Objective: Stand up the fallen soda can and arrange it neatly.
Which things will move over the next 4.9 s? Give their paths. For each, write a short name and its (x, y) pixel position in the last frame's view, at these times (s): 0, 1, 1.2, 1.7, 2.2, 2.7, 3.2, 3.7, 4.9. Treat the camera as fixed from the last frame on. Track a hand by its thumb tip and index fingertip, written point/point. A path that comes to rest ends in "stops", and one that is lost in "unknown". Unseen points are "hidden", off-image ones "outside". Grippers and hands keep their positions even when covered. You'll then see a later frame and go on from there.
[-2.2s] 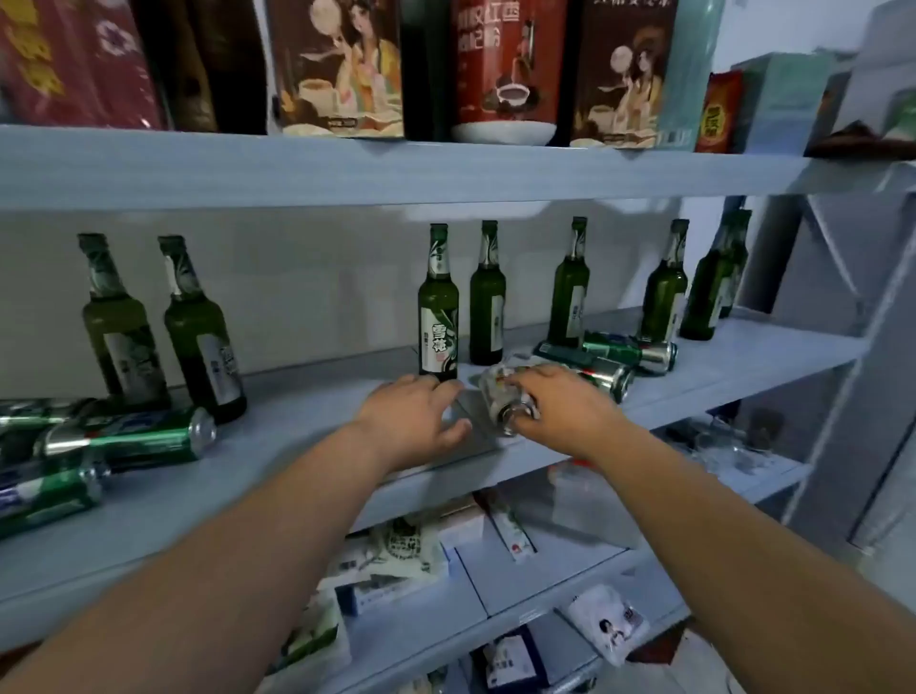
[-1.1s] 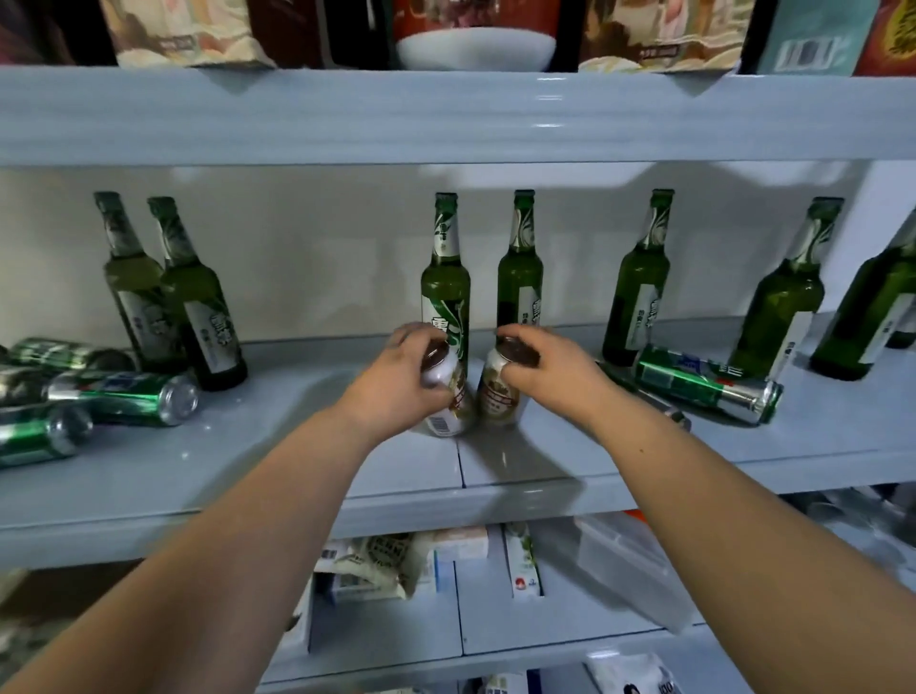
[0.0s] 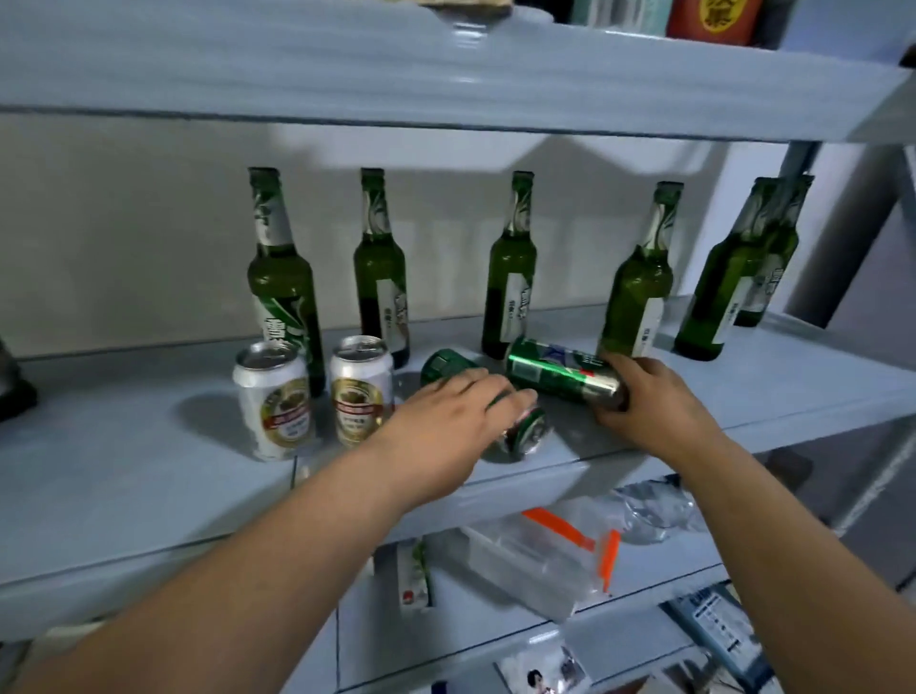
tall green beer can: (484, 401) (507, 361) (507, 358) (507, 358) hidden hidden hidden hidden hidden
tall green beer can: (565, 372) (553, 344) (552, 351) (552, 351) hidden hidden hidden hidden hidden
left hand: (462, 425)/(533, 376) (519, 338)/(498, 278) (515, 340)/(489, 261) (160, 516)/(76, 401) outside outside outside outside outside
right hand: (597, 410)/(607, 351) (554, 319)/(539, 269) (548, 310)/(542, 244) (200, 501)/(169, 382) outside outside outside outside outside

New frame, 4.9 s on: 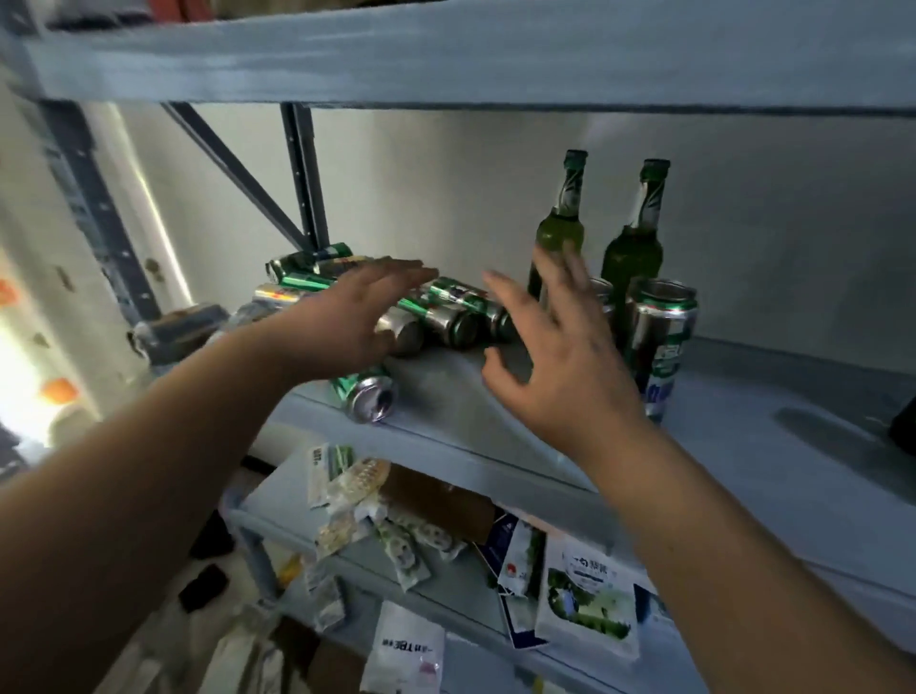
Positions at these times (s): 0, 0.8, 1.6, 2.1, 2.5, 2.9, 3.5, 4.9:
tall green beer can: (364, 391) (333, 358) (356, 334) (352, 326) stops
short white beer can: hidden (280, 329) (289, 347) (290, 353) (302, 341) (305, 325) stops
short white beer can: (234, 349) (234, 349) (234, 349) (234, 349) (234, 349) (234, 349) (233, 336) (243, 314)
left hand: (387, 334)/(428, 264) (282, 334)/(279, 297) (279, 359)/(316, 301) (278, 364)/(322, 300) (298, 328)/(326, 312) (301, 286)/(307, 299) (255, 369)/(229, 326) (179, 363)/(153, 316)
right hand: (490, 346)/(494, 268) (308, 367)/(355, 343) (320, 337)/(367, 303) (313, 346)/(369, 299) (317, 347)/(372, 300) (317, 346)/(371, 298) (310, 352)/(369, 300) (315, 356)/(363, 308)

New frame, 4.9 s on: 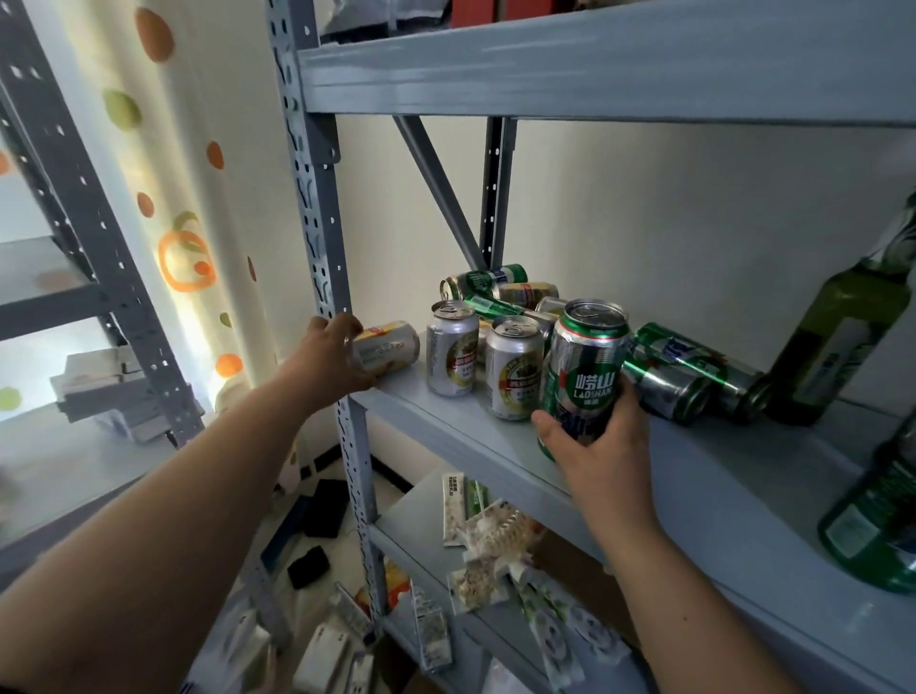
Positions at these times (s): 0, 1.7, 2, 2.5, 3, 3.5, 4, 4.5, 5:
short white beer can: (382, 348) (399, 358) stops
tall green beer can: (667, 384) (658, 368) (671, 380) (667, 376) (679, 327) (670, 324) (673, 331) (673, 331) hidden
tall green beer can: (704, 369) (718, 379) (731, 387) (736, 345) (741, 299) (724, 320) (727, 264) stops
left hand: (377, 386)/(358, 332) (668, 357)/(692, 342) (664, 407)/(708, 395) (664, 399)/(705, 391) (672, 353)/(693, 337) (671, 308)/(679, 284) (627, 278)/(660, 251) (490, 272)/(498, 255) (470, 283)/(468, 253)
right hand: (538, 414)/(599, 363) (776, 372)/(771, 364) (734, 396)/(735, 379) (726, 394)/(739, 374) (725, 335)/(728, 282) (747, 292)/(726, 255) (763, 243)/(722, 216) (597, 267)/(576, 259) (515, 281)/(493, 265)

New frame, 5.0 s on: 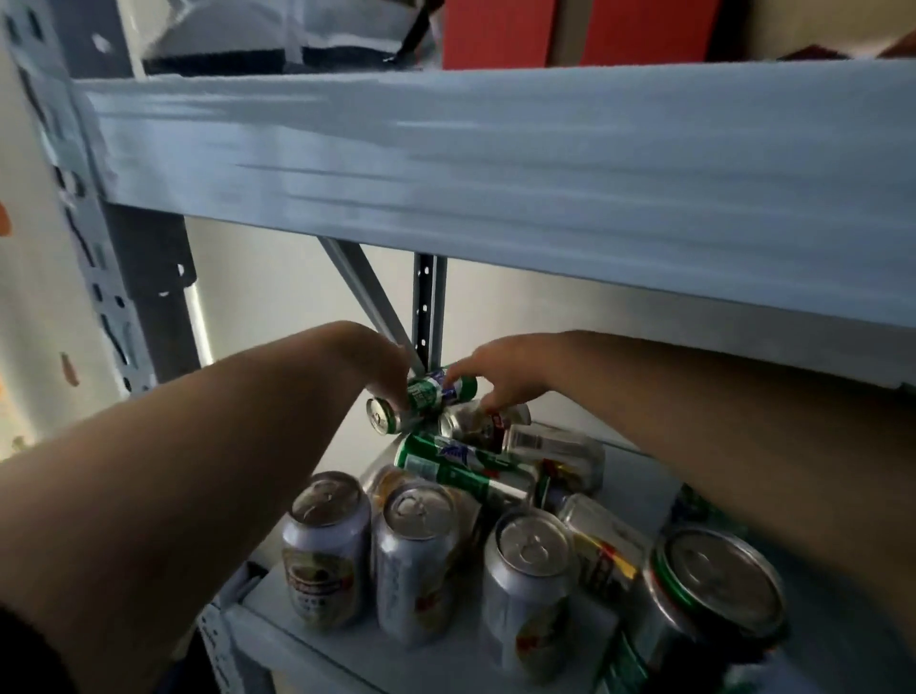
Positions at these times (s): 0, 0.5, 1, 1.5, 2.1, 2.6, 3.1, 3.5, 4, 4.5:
tall green beer can: (418, 399) (426, 387) (456, 374) (461, 378) (466, 343) stops
short white beer can: (484, 421) (459, 421) (500, 403) (503, 402) (512, 405) stops
tall green beer can: (467, 471) (467, 471) (467, 471) (467, 471) (462, 465) (461, 465) (474, 424) (468, 423) (474, 419) (484, 379)
short white beer can: (552, 455) (552, 455) (552, 455) (552, 455) (546, 449) (556, 449) (565, 442) (567, 441) (568, 442) (558, 425)
left hand: (410, 402)/(400, 356) (410, 415)/(416, 363) (450, 359)/(467, 330) (464, 323)/(491, 318) (459, 482)/(484, 448) (489, 492)/(507, 449) (478, 435)/(513, 384) (465, 420)/(504, 370) (497, 406)/(484, 337) (457, 497)/(502, 494)
right hand: (479, 407)/(443, 381) (476, 437)/(441, 405) (494, 396)/(503, 360) (503, 400)/(510, 363) (571, 487)/(566, 443) (574, 481)/(565, 443) (578, 442)/(561, 399) (558, 430)/(569, 404) (556, 428)/(557, 384) (576, 541)/(555, 504)

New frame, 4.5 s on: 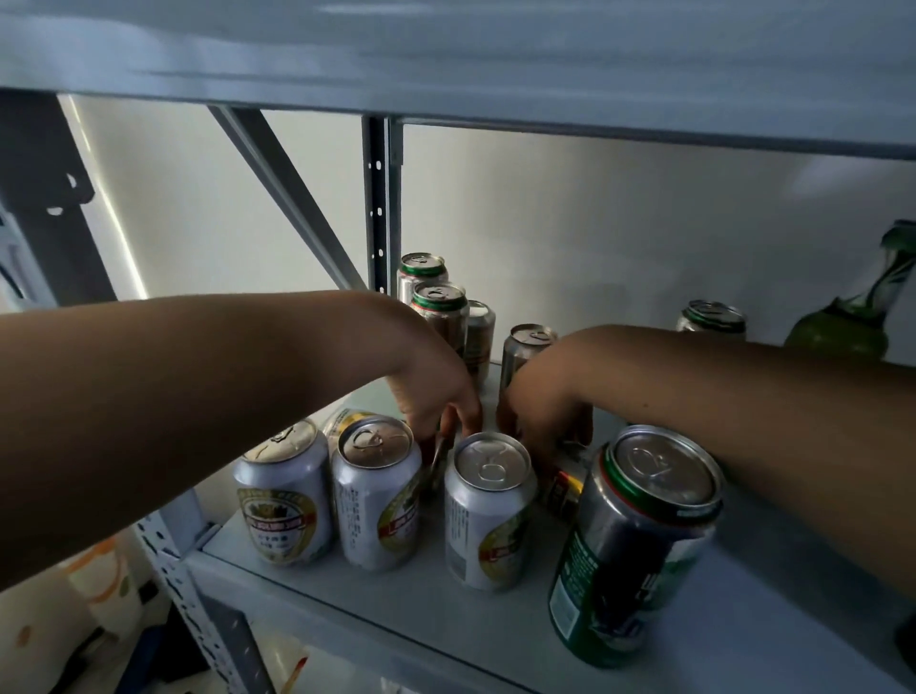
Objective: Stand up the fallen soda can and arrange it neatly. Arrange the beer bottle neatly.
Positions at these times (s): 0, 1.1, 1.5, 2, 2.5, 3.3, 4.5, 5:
short white beer can: (394, 434) (421, 419) (419, 421) hidden hidden hidden hidden hidden
short white beer can: (564, 479) (532, 426) (534, 428) hidden hidden hidden hidden hidden
left hand: (421, 436)/(467, 432) (440, 414)/(466, 374) (453, 378)/(465, 353) (683, 396)/(657, 214) unknown
right hand: (538, 467)/(519, 437) (541, 440)/(503, 375) (522, 405)/(498, 342) (749, 424)/(810, 259) unknown

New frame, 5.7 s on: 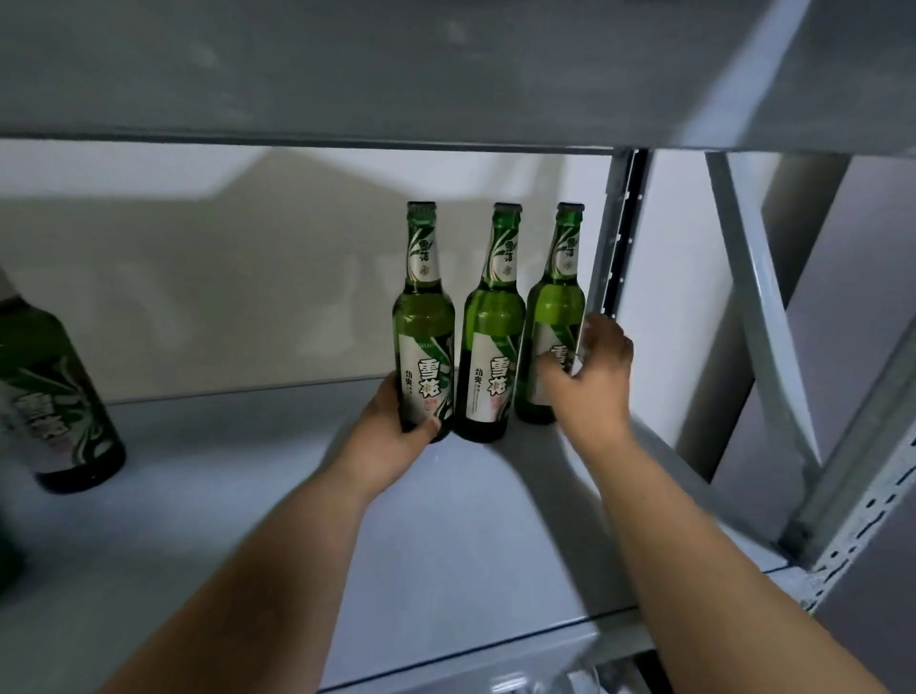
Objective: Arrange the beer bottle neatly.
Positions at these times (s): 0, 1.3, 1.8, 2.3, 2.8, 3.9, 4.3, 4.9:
green glass beer bottle: (46, 389) (46, 389) (46, 389) (46, 389) (46, 389) (225, 375) (353, 348) (377, 338)
left hand: (438, 416)/(423, 373) (444, 415)/(423, 369) (444, 417)/(414, 355) (431, 416)/(383, 350) (246, 534)/(176, 449) (242, 475)/(206, 434) (363, 432)/(342, 404) (363, 451)/(321, 398)
right hand: (539, 351)/(573, 325) (514, 396)/(550, 348) (522, 393)/(553, 355) (526, 376)/(588, 300) (262, 469)/(257, 359) (155, 359)/(199, 263) (423, 511)/(435, 466) (408, 511)/(402, 424)

